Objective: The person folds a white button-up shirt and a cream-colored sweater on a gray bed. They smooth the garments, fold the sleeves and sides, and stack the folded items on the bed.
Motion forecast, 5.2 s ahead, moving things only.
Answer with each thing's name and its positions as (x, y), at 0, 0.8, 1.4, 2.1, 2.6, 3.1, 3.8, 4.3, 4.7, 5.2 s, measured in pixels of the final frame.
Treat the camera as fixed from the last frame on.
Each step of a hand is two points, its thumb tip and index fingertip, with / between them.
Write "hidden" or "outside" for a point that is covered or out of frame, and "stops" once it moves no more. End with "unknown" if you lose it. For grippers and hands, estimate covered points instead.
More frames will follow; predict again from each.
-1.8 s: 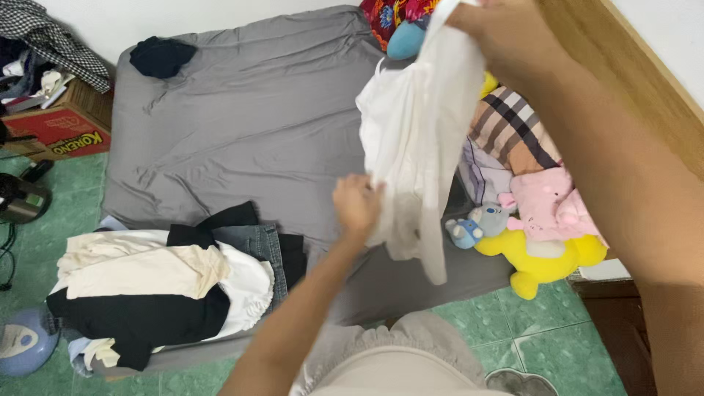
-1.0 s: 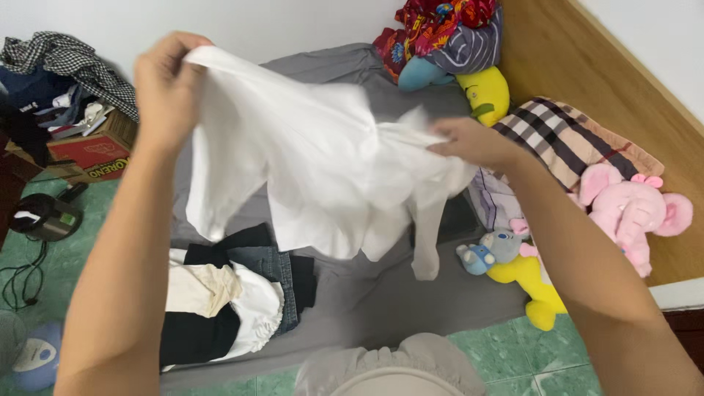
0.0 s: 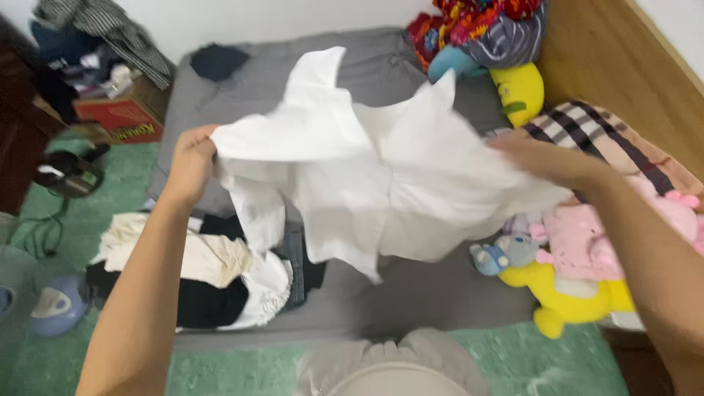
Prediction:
white button-up shirt: (380, 176) (371, 175) (394, 172) (395, 225) (390, 207) (366, 194) (361, 194) (365, 214) (361, 210) (357, 207)
left hand: (220, 134)/(233, 131) (261, 154)/(255, 147) (239, 111)/(234, 107) (243, 224)/(246, 219) (282, 175)/(281, 180) (306, 140)/(307, 142) (323, 225)/(320, 226) (338, 279)/(337, 276) (350, 265)/(350, 261) (349, 271)/(355, 261)
right hand: (492, 157)/(491, 137) (472, 174)/(469, 153) (524, 95)/(532, 100) (556, 191)/(546, 176) (491, 153)/(490, 148) (412, 120)/(419, 118) (400, 215)/(403, 213) (412, 254)/(415, 254) (385, 253)/(386, 247) (391, 259)/(393, 256)

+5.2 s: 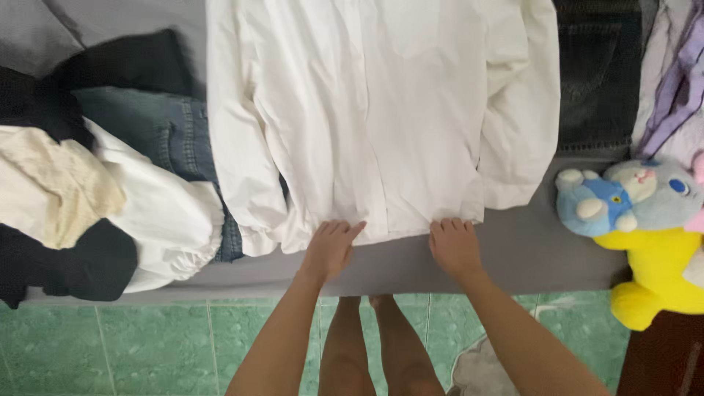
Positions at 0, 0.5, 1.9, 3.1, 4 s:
white button-up shirt: (380, 99) (397, 81) (393, 88) (374, 67) (390, 70)
left hand: (347, 244)/(360, 224) (198, 181)/(176, 182) (247, 71)/(240, 59) (348, 66)/(337, 52) (336, 139)/(317, 125)
right hand: (431, 233)/(435, 224) (359, 209)/(356, 196) (291, 264)/(294, 256) (342, 29)/(341, 55) (492, 24)/(502, 2)

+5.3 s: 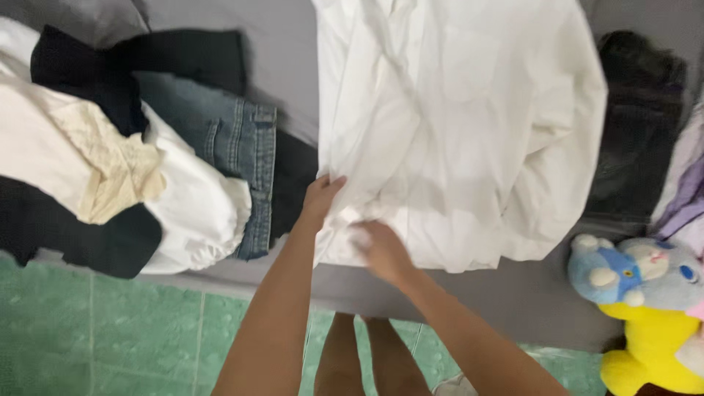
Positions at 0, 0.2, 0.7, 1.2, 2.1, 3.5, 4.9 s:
white button-up shirt: (445, 116) (445, 122) (449, 129) (449, 132) (448, 140) (443, 128) (426, 115)
left hand: (343, 175)/(342, 174) (345, 186)/(346, 186) (332, 219)/(344, 209) (342, 235)/(347, 236) (371, 228)/(373, 211) (349, 207)/(357, 211) (314, 242)/(302, 241)
right hand: (357, 239)/(353, 229) (383, 213)/(384, 210) (376, 227)/(375, 231) (387, 228)/(387, 244) (400, 221)/(394, 216) (371, 234)/(377, 229) (351, 86)/(357, 65)

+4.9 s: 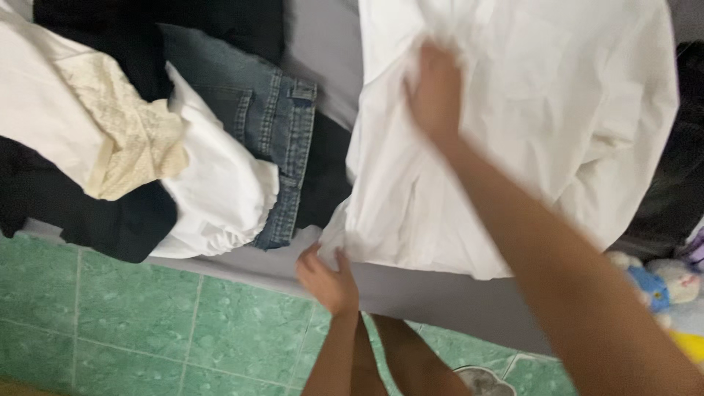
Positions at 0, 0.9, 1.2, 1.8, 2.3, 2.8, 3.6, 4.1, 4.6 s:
white button-up shirt: (500, 116) (496, 122) (488, 113) (520, 97) (577, 90) (566, 120) (568, 93) (499, 104) (476, 92)
left hand: (343, 248)/(329, 245) (354, 257)/(349, 243) (339, 264)/(337, 261) (626, 172)/(609, 180) outside outside/(690, 147) (629, 186)/(592, 179) (368, 54)/(357, 54) (335, 27)/(330, 31)
right hand: (411, 71)/(423, 46) (347, 226)/(356, 229) (404, 212)/(403, 207) (663, 199)/(673, 201) (659, 223)/(661, 215) outside/(672, 178) outside/(701, 140) (584, 176)/(560, 170) (472, 77)/(453, 72)

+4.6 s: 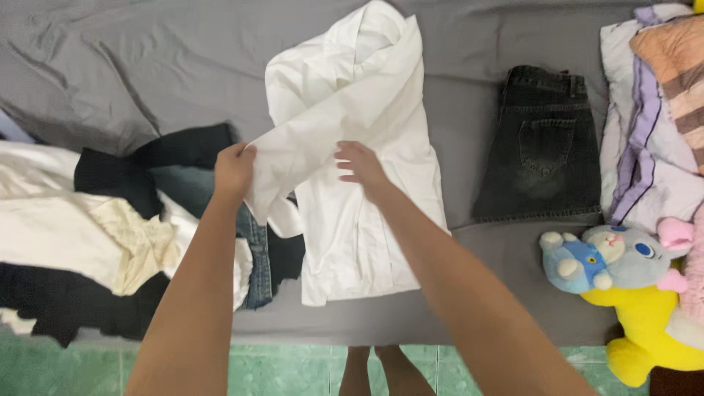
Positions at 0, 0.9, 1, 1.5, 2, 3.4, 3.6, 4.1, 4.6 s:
white button-up shirt: (357, 154) (354, 155) (353, 164) (352, 154) (357, 161) (375, 164) (392, 148) (394, 177) (395, 158)
left hand: (252, 147)/(253, 148) (381, 260)/(368, 252) (382, 261)/(371, 254) (375, 243)/(370, 243) (319, 259)/(292, 256) (295, 133)/(279, 137) (316, 82)/(295, 71) (371, 154)/(353, 147) (396, 260)/(384, 256)
right hand: (347, 148)/(341, 146) (414, 195)/(414, 195) (412, 174)/(417, 175) (406, 69)/(407, 68) (435, 206)/(455, 203) (353, 299)/(349, 281) (378, 282)/(379, 269) (436, 286)/(445, 284) (458, 275)/(468, 274)

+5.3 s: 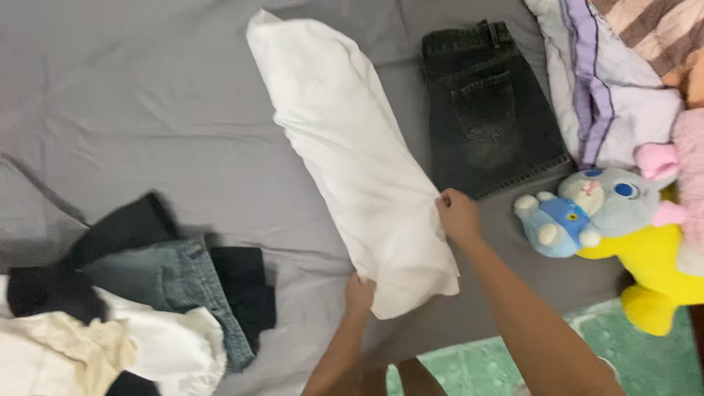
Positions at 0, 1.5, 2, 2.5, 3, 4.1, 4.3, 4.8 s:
white button-up shirt: (352, 165) (319, 137) (330, 159) (312, 202) (307, 143) (430, 128) (490, 96) (480, 86)
left hand: (374, 279)/(369, 275) (326, 191)/(304, 172) (324, 241)/(321, 241) (279, 255)/(285, 238) (276, 156)/(257, 158) (386, 142)/(392, 138) (446, 115)/(439, 119) (427, 121)/(424, 128)
right hand: (435, 203)/(439, 200) (343, 191)/(342, 162) (388, 227)/(398, 226) (372, 216)/(366, 210) (348, 142)/(372, 121) (472, 139)/(471, 133) (528, 106)/(552, 86) (447, 114)/(463, 74)

